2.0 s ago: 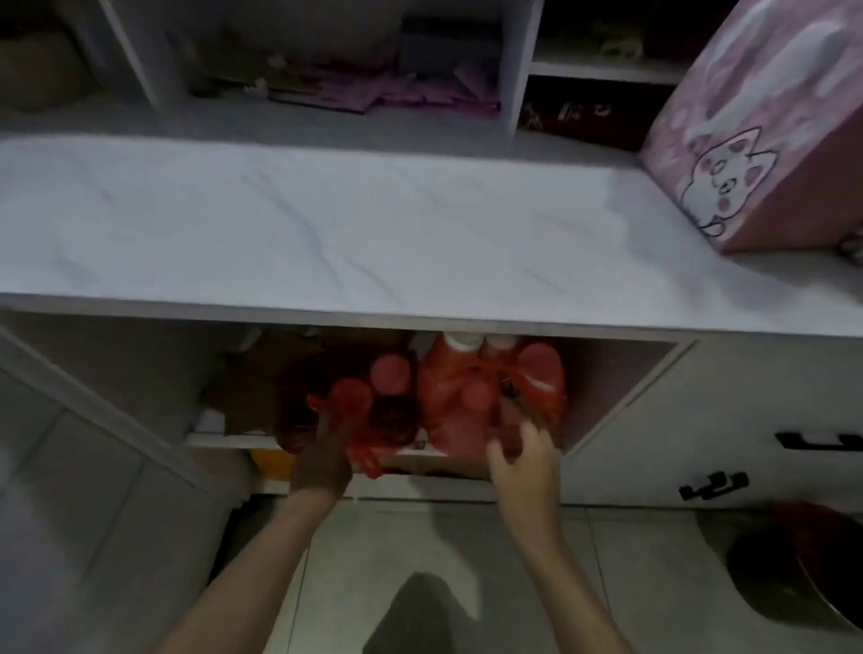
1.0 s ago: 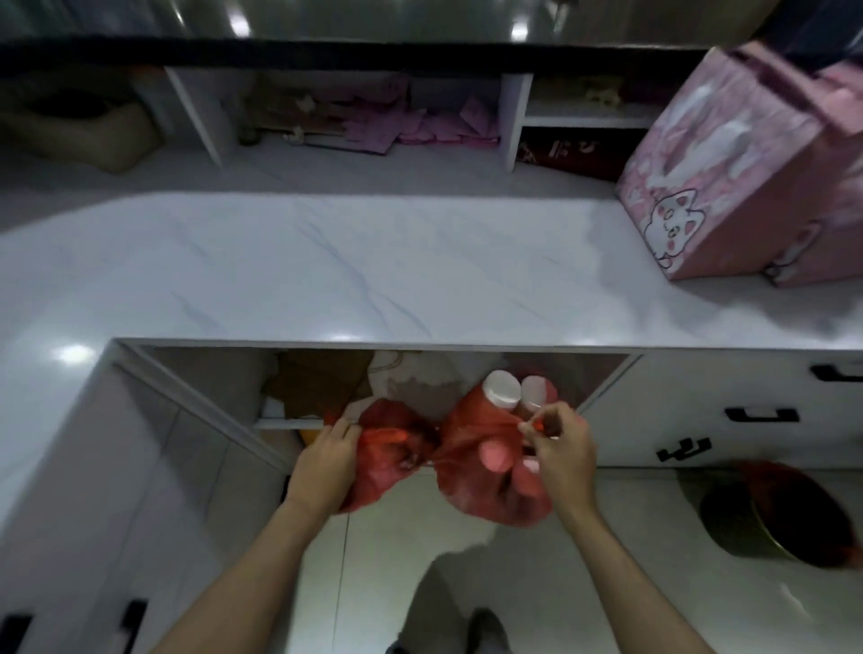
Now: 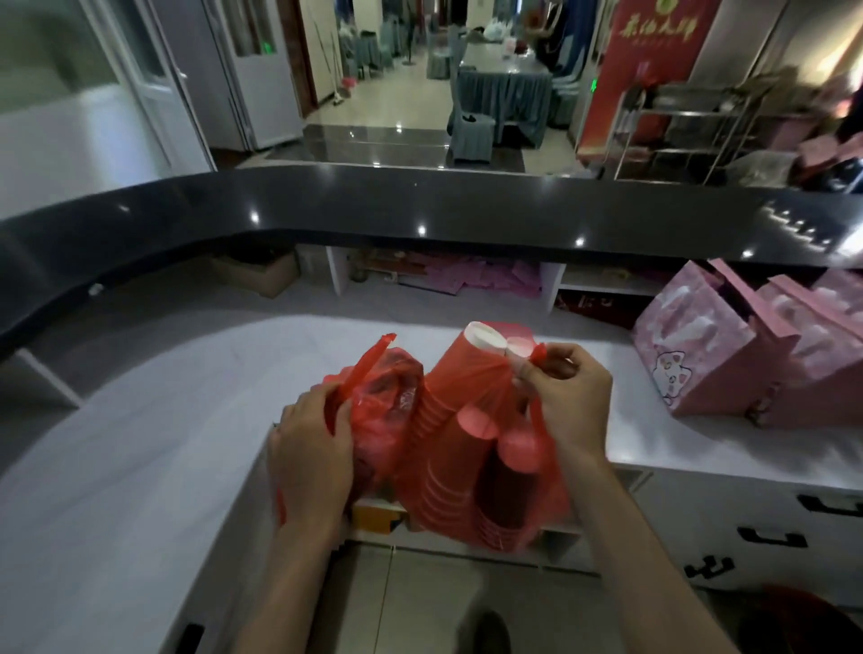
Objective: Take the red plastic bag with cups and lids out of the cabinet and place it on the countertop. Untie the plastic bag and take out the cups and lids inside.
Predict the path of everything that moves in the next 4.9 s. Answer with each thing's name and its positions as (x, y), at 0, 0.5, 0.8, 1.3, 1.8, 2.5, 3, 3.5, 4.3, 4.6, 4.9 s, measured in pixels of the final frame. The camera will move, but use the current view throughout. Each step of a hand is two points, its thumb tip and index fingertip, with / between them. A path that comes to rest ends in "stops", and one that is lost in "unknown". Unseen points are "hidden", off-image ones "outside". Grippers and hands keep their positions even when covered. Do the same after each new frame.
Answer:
small red plastic bag of lids: (378, 418) (417, 339) (433, 327) (430, 315) (400, 295) (382, 316) (389, 314) (395, 312) (391, 313) (390, 314) (383, 311)
large red plastic bag of cups: (483, 442) (504, 337) (526, 332) (522, 337) (532, 332) stops
left hand: (344, 402)/(334, 384) (387, 322)/(388, 315) (410, 317)/(417, 306) (410, 299)/(415, 288) (389, 283)/(385, 270) (390, 280)/(391, 273) (395, 278)/(392, 283) (395, 276)/(393, 276) (383, 269)/(391, 272) (392, 283)/(391, 274) (365, 280)/(368, 269)
right hand: (511, 363)/(533, 359) (533, 268)/(545, 260) (530, 269)/(544, 259) (509, 281)/(506, 270) (405, 286)/(399, 276) (396, 280)/(398, 278) (400, 281)/(402, 280) (403, 281)/(405, 279) (395, 275)/(405, 273) (399, 288)/(407, 258) (421, 285)/(415, 258)

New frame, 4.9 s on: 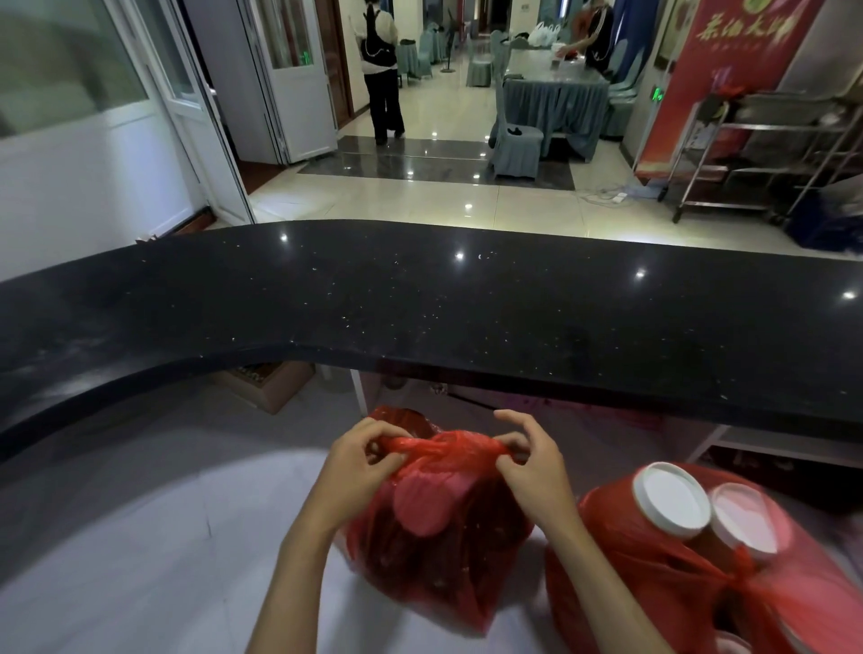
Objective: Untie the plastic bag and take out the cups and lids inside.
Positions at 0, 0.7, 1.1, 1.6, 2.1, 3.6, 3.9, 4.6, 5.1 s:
small red plastic bag of lids: (438, 526) (427, 507) (421, 534) (416, 560) (382, 582) (378, 561) (361, 562) (352, 541) (374, 551)
left hand: (408, 458)/(414, 444) (337, 411)/(344, 409) (393, 432)/(366, 387) (401, 511)/(393, 489) (373, 519)/(365, 514) (363, 583)/(328, 570) (328, 564)/(322, 537) (311, 565)/(312, 521) (295, 619)/(312, 538)
right hand: (501, 464)/(492, 417) (474, 443)/(488, 418) (442, 473)/(426, 470) (441, 560)/(454, 513) (452, 535)/(439, 525) (414, 455)/(412, 430) (408, 481)/(388, 476) (373, 482)/(369, 449) (433, 462)/(424, 460)

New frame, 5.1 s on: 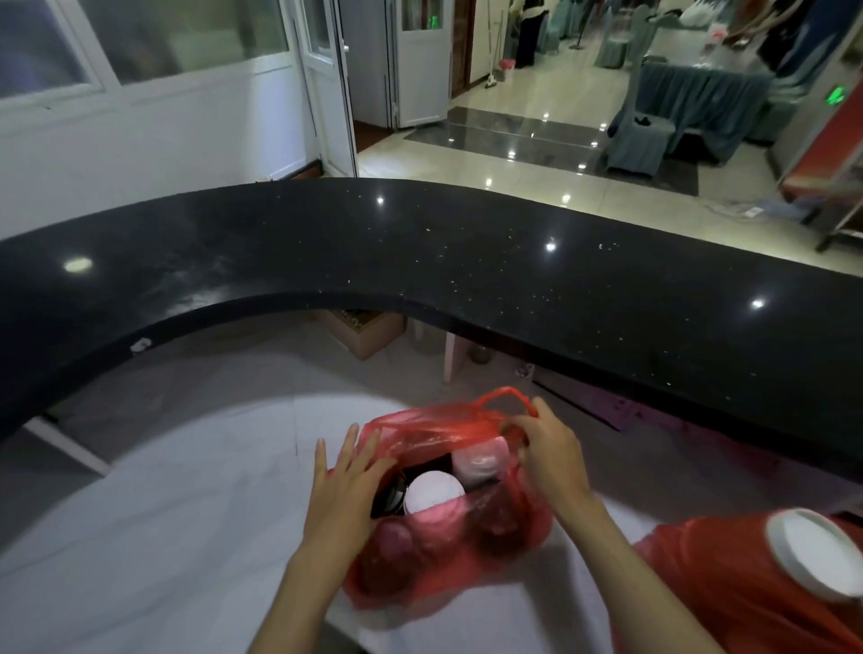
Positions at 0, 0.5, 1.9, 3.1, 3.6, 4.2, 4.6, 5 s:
small red plastic bag of lids: (445, 510) (458, 514) (467, 516) (464, 498) stops
stack of white lids: (434, 500) (434, 500) (441, 525) (462, 572) outside outside outside (53, 649)
left hand: (362, 548)/(388, 481) (416, 513)/(409, 446) (412, 568)/(403, 469) (507, 584)/(436, 495) outside/(360, 579) outside/(144, 644) outside outside
right hand: (517, 442)/(508, 438) (529, 486)/(516, 475) (434, 554)/(431, 481) (495, 543)/(453, 477) (444, 614)/(424, 572) (203, 639)/(190, 613) outside/(59, 633) (56, 626)/(44, 618)

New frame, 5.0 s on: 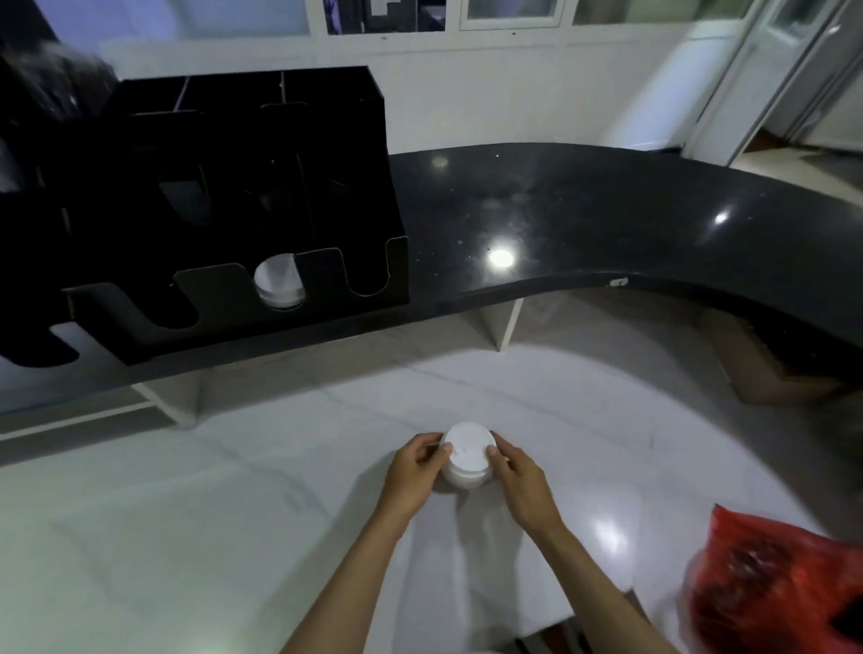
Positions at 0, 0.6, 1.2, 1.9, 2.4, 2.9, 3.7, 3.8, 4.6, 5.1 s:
small red plastic bag of lids: (782, 587) (782, 587) outside outside outside outside outside stops
stack of white lids: outside outside outside outside outside outside outside (819, 586) (495, 523) (495, 518)
left hand: (450, 448)/(448, 439) (586, 444)/(588, 426) outside outside outside outside outside outside/(825, 552) (485, 517)/(481, 503) (492, 501)/(468, 493)
right hand: (490, 446)/(479, 432) (638, 492)/(625, 477) outside outside outside outside outside outside (511, 550)/(511, 503) (519, 534)/(533, 491)

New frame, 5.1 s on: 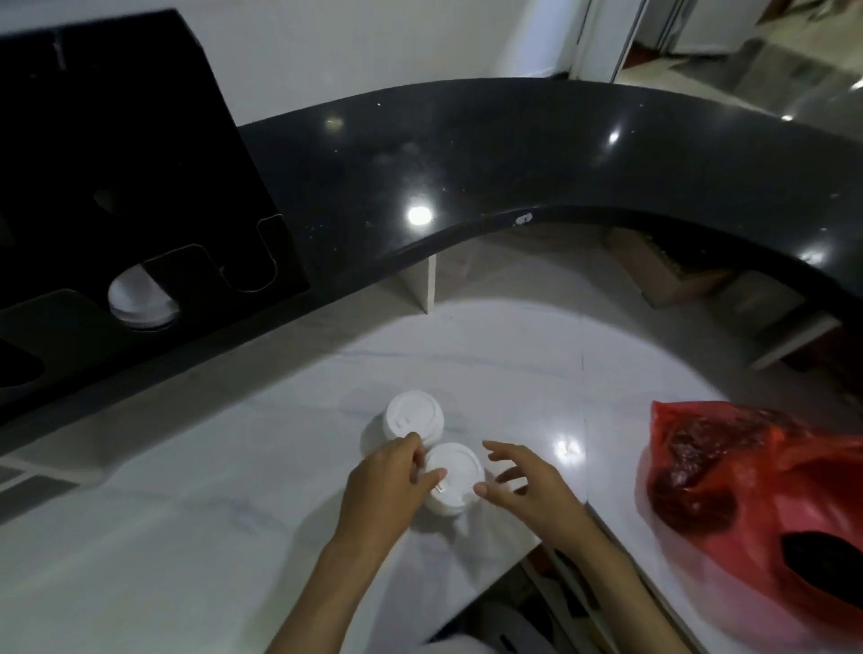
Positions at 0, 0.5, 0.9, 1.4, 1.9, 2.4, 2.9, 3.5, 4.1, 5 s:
small red plastic bag of lids: (762, 506) (762, 506) (762, 506) (744, 507) (768, 503) (768, 503) (768, 503) (768, 503) (768, 503) (742, 495)
stack of black lids: (825, 564) (825, 564) (813, 553) (808, 558) outside (581, 484) (356, 474) (355, 461) stops
left hand: (442, 465)/(418, 465) (624, 472)/(627, 473) (779, 545)/(794, 528) (777, 543)/(786, 534) outside/(861, 492) (591, 484)/(544, 445) (364, 475)/(335, 459) (355, 457)/(324, 436) (524, 478)/(538, 465) (761, 459)/(780, 401)
right hand: (474, 488)/(481, 443) (760, 512)/(756, 504) (791, 563)/(798, 528) (781, 581)/(809, 534) (822, 541)/(862, 471) (611, 487)/(601, 448) (430, 486)/(429, 444) (435, 504)/(435, 454) (640, 510)/(631, 490) (787, 501)/(785, 459)

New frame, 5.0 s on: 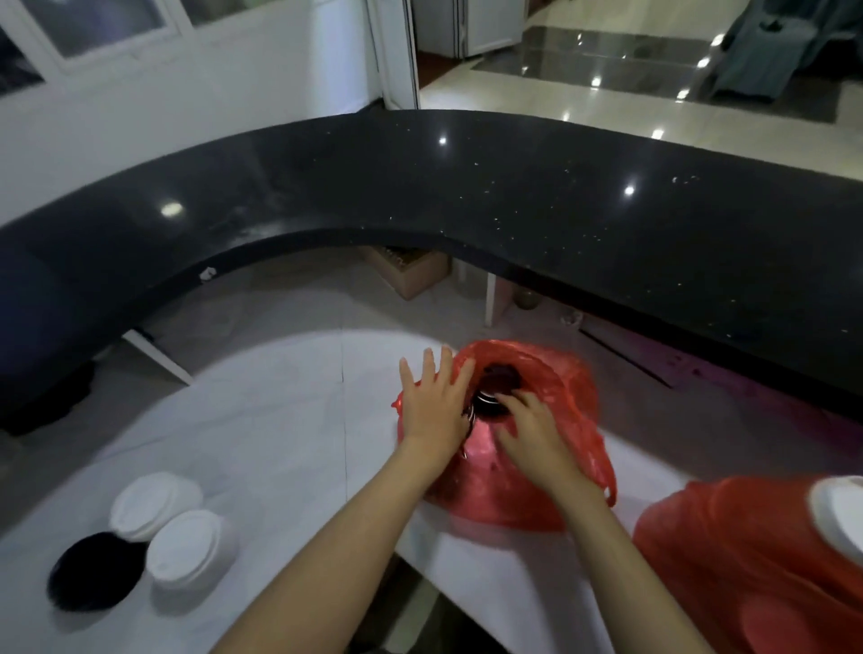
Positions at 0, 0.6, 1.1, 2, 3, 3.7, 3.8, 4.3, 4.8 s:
small red plastic bag of lids: (506, 438) (500, 420) (492, 425) (513, 415) (513, 415) (513, 415) (513, 415) (505, 421) (496, 427)
stack of black lids: (495, 391) (483, 373) (489, 380) (245, 510) (143, 620) (145, 612) stops
left hand: (468, 409)/(465, 354) (446, 367)/(469, 315) (438, 366)/(466, 319) (234, 515)/(217, 487) (103, 653)/(82, 634) (228, 537)/(228, 526) (274, 508)/(277, 501) (472, 390)/(466, 381) (437, 414)/(430, 358)
right hand: (502, 435)/(499, 398) (472, 404)/(484, 366) (478, 400)/(493, 363) (248, 541)/(256, 464) outside/(125, 616) (335, 520)/(326, 504) (384, 495)/(373, 482) (456, 434)/(452, 445) (454, 445)/(446, 410)

